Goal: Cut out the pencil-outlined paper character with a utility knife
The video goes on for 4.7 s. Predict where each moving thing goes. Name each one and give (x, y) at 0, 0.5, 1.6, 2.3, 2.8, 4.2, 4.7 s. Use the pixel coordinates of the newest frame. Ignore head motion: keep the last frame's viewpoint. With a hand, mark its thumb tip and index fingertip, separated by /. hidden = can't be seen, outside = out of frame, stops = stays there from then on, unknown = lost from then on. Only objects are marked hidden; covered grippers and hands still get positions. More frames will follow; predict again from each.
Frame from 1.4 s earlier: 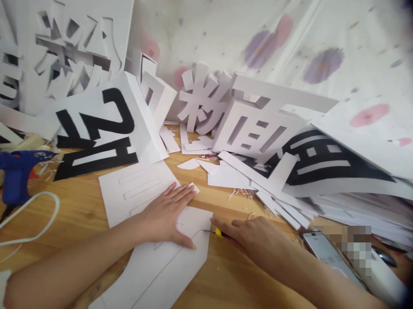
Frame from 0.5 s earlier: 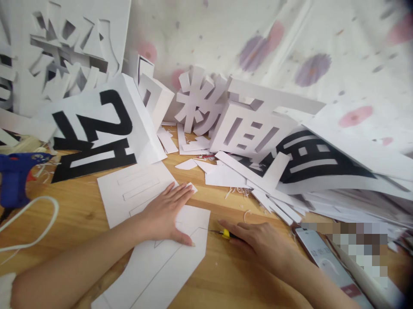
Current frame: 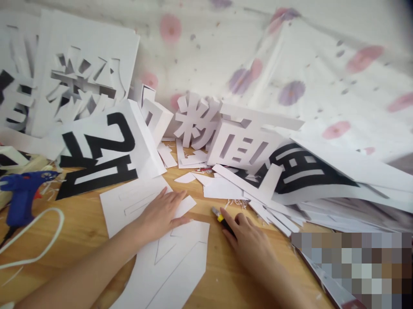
yellow and black utility knife: (228, 227) (238, 239) (238, 239) (238, 239) (238, 239) (238, 239) (225, 224)
white board with pencil-outlined character: (157, 235) (145, 230) (136, 231) (137, 232) (133, 227) (147, 230) (162, 216)
long white offcut strip: hidden (173, 274) (167, 279) (167, 280) (198, 260) (231, 197) (231, 197)
left hand: (191, 218)/(188, 193) (175, 192)/(175, 180) (166, 188)/(170, 178) (164, 186)/(170, 181) (156, 184)/(159, 183) (186, 210)/(199, 200) (195, 178)/(209, 167)
right hand: (226, 228)/(221, 209) (199, 233)/(193, 218) (184, 245)/(175, 227) (185, 246)/(175, 234) (216, 217)/(213, 214) (206, 222)/(200, 206) (226, 232)/(226, 224)

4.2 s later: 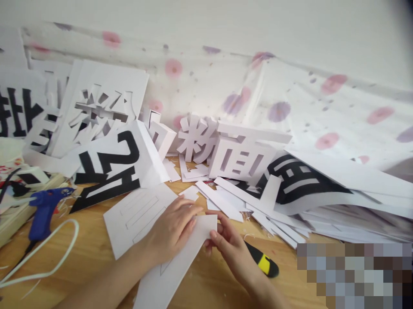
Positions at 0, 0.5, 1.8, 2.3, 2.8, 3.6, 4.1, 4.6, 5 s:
yellow and black utility knife: (256, 256) (231, 237) (218, 255) (220, 251) (224, 246) (220, 253) (229, 242) (218, 254) (220, 257)
white board with pencil-outlined character: (158, 239) (173, 224) (175, 228) stops
left hand: (193, 220)/(205, 210) (200, 189)/(212, 179) (209, 192)/(215, 184) (209, 194)/(214, 187) (208, 193)/(213, 188) (208, 196)/(211, 192) stops
right hand: (212, 230)/(205, 216) (232, 245)/(232, 236) (213, 268)/(209, 240) (216, 263)/(213, 238) (220, 258)/(217, 236) (217, 267)/(213, 241) (224, 252)/(221, 231) (217, 266)/(213, 241) (217, 266)/(214, 242)

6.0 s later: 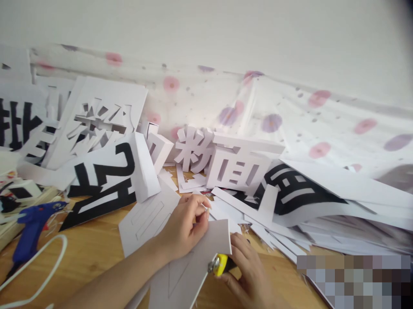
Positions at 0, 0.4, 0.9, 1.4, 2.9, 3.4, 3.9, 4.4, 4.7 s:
yellow and black utility knife: (223, 264) (220, 269) (228, 260) (234, 268) (223, 272) (224, 272) (224, 270) (229, 268) (231, 267)
right hand: (219, 273)/(218, 256) (220, 277)/(216, 259) (224, 261)/(221, 243) (238, 291)/(223, 249) (214, 289)/(214, 258) (215, 291)/(215, 260) (218, 284)/(217, 256) (220, 278)/(219, 252) (228, 285)/(222, 246)

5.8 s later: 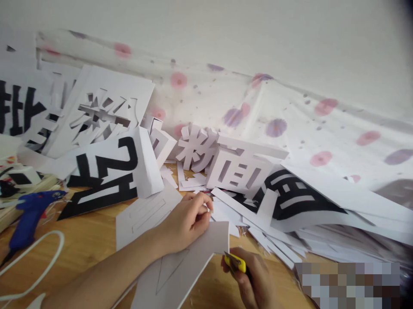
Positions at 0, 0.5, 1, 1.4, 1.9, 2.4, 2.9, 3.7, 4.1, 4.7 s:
right hand: (237, 280)/(227, 254) (235, 271)/(225, 256) (235, 275)/(225, 255) (233, 272)/(224, 256) (232, 274)/(223, 255) (234, 277)/(224, 254) (230, 277)/(220, 256) (234, 281)/(224, 257) (236, 281)/(226, 258) (231, 276)/(222, 256)

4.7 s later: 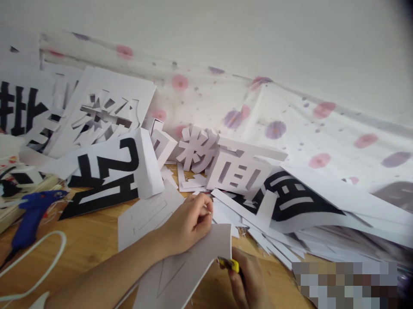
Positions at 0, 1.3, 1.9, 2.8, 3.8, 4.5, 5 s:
yellow and black utility knife: (235, 267) (231, 270) (218, 265) (242, 254) (243, 256) (223, 264) (223, 265)
white board with pencil-outlined character: (165, 247) (165, 248) (165, 244) (167, 239) (173, 241) (161, 239) (160, 246)
left hand: (210, 216)/(210, 216) (210, 217)/(210, 216) (209, 213)/(208, 213) (206, 209)/(208, 214) (208, 212)/(216, 209) (191, 201)/(200, 192) (178, 235)/(190, 217)
right hand: (232, 276)/(223, 256) (225, 283)/(218, 254) (209, 268)/(213, 251) (233, 260)/(233, 237) (235, 233)/(233, 229) (211, 253)/(207, 243) (215, 250)/(213, 255)

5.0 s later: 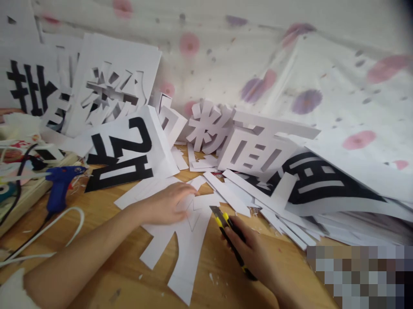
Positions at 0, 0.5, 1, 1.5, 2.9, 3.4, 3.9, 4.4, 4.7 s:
yellow and black utility knife: (232, 239) (205, 277) (200, 285) (200, 285) (202, 285) (208, 289) (214, 291) (222, 295) (231, 289)
left hand: (188, 211)/(200, 194) (176, 297)/(190, 228) (175, 297)/(191, 234) (176, 297)/(192, 235) (175, 300)/(192, 239) (176, 301)/(192, 239) unknown
right hand: (225, 226)/(223, 230) (202, 284)/(204, 287) (199, 292)/(199, 293) (197, 289)/(199, 292) (208, 292)/(204, 288) (214, 301)/(210, 291) (221, 294)/(218, 295) (230, 299)/(221, 294) (229, 295)/(231, 298)

